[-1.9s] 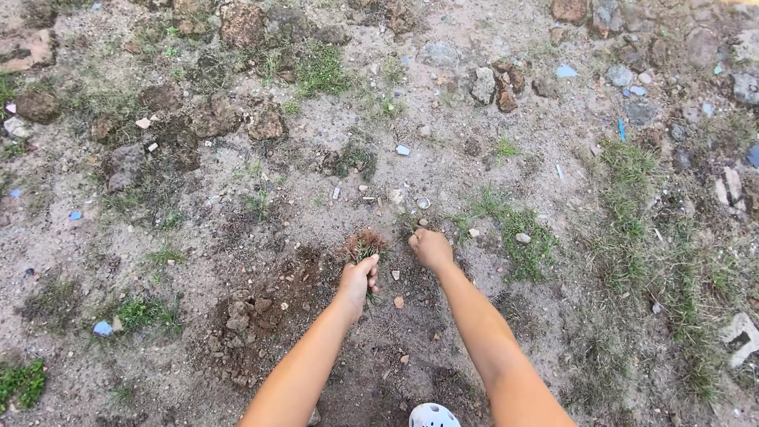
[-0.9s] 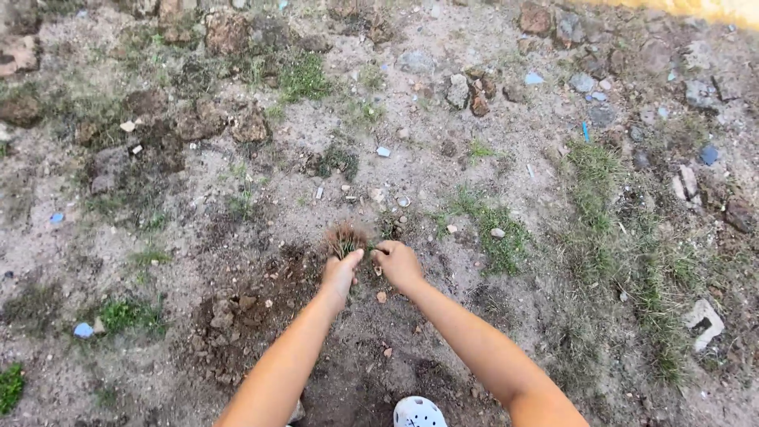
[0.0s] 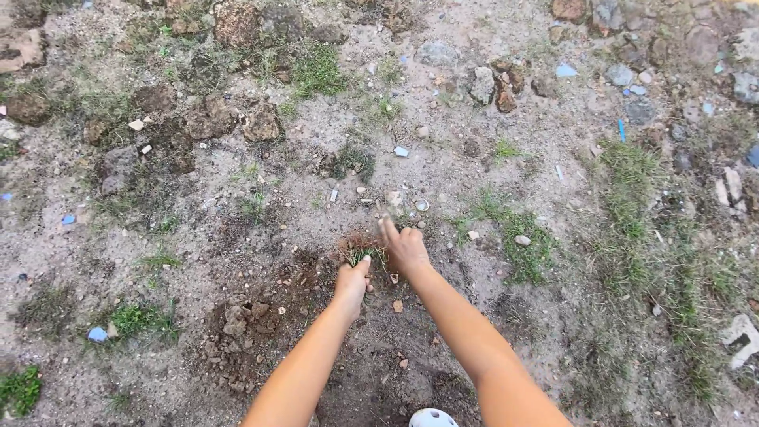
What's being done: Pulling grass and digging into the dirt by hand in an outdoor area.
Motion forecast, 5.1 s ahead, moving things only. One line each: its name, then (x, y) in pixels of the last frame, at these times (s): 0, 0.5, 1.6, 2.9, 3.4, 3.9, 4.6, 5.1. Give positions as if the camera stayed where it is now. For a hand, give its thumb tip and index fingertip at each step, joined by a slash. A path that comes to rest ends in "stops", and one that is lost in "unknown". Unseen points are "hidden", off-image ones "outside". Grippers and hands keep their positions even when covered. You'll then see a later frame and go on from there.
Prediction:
right hand: (394, 251)/(380, 222) (402, 227)/(407, 216) (407, 305)/(391, 290) (394, 246)/(397, 247) (404, 262)/(405, 259) (397, 242)/(404, 241) (423, 244)/(422, 230) (413, 243)/(413, 240)

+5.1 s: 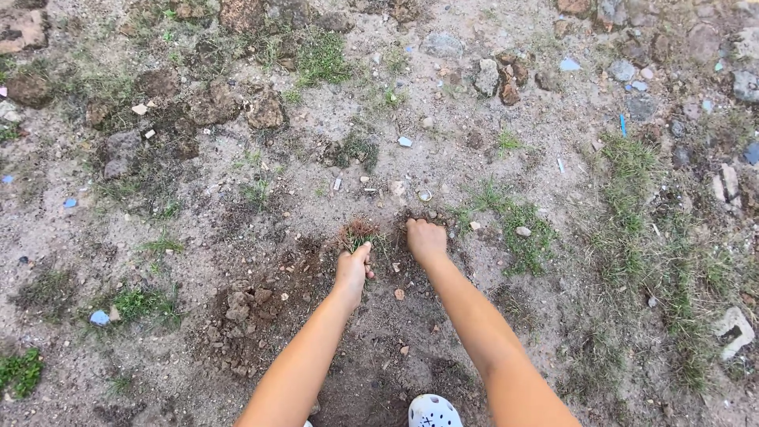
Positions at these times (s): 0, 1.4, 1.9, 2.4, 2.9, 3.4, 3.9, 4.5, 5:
bunch of grass with brown roots: (358, 237) (393, 238) (397, 237) (400, 238) (397, 239) (393, 237) (392, 235) (390, 237) (405, 228)
small green grass tuft: (463, 218) (463, 218) hidden hidden hidden hidden (456, 193) (442, 236) (429, 247)
left hand: (368, 243)/(364, 256) (405, 246)/(405, 260) (410, 246)/(410, 260) (410, 247)/(410, 262) (408, 249)/(408, 263) (404, 247)/(403, 263) (404, 244)/(403, 258) (402, 248)/(400, 261) (415, 235)/(417, 245)
right hand: (414, 232)/(414, 229) (447, 243)/(438, 210) (446, 228)/(448, 201) (446, 219)/(453, 216) (455, 218)/(455, 218) (457, 216)/(460, 221) (467, 200)/(468, 198) (441, 245)/(442, 246) (427, 247)/(426, 244)

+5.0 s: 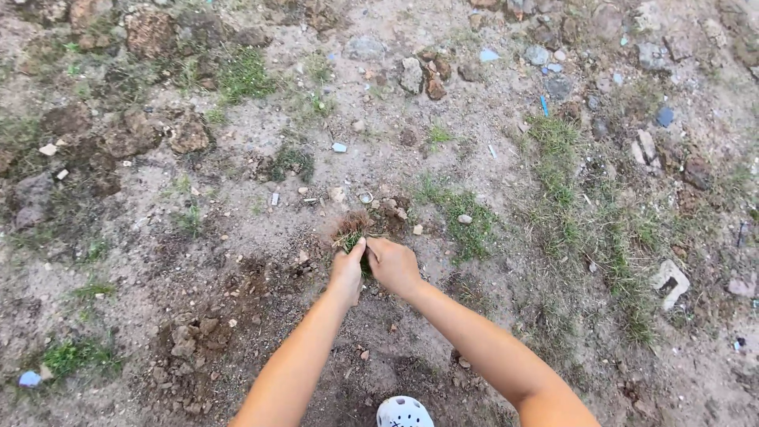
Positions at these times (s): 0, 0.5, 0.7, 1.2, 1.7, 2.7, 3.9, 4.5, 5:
bunch of grass with brown roots: (350, 234) (354, 236) (352, 238) (354, 240) (357, 237) (357, 241) (375, 239) stops
small green grass tuft: (368, 251) (396, 226) (398, 223) (384, 233) hidden hidden hidden hidden hidden
left hand: (361, 239)/(365, 248) (367, 248)/(369, 257) (365, 247)/(366, 257) (370, 246)/(370, 256) (372, 244)/(375, 250) (371, 251)/(372, 252) (390, 247)/(392, 250) stops
right hand: (368, 251)/(367, 247) (408, 224)/(406, 222) (408, 223)/(410, 217) (393, 231)/(398, 231) (382, 252)/(379, 247) (415, 228)/(408, 206) (420, 201)/(415, 181) (420, 201)/(423, 184) (419, 198)/(429, 201)

